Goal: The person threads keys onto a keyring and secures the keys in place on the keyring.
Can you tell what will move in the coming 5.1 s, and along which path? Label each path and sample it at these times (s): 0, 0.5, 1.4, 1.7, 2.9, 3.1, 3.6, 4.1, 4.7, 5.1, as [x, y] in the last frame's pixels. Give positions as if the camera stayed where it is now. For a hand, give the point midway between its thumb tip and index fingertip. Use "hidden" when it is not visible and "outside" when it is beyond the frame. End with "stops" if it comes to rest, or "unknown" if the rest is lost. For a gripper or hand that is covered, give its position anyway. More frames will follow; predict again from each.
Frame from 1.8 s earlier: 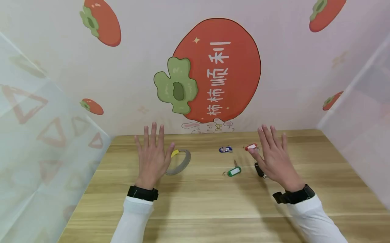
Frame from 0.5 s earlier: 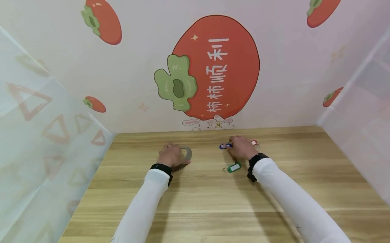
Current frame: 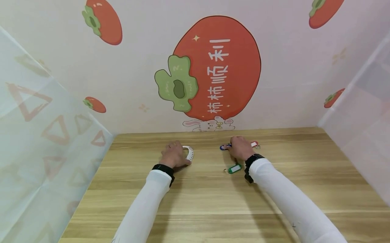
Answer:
metal key holder ring with yellow handle: [185, 156] [186, 157] [188, 151] [191, 147] [194, 145] [195, 145] [196, 144] stops
key with blue tag: [225, 147] [225, 147] [226, 146] [227, 145] [223, 146] [222, 145] [223, 145] [222, 146] [217, 145] [216, 145]
left hand: [181, 155] [183, 157] [184, 150] [186, 146] [190, 144] [190, 144] [192, 143] stops
right hand: [226, 149] [229, 147] [226, 141] [224, 137] [219, 137] [220, 136] [220, 138] [218, 138] [216, 136] [214, 137]

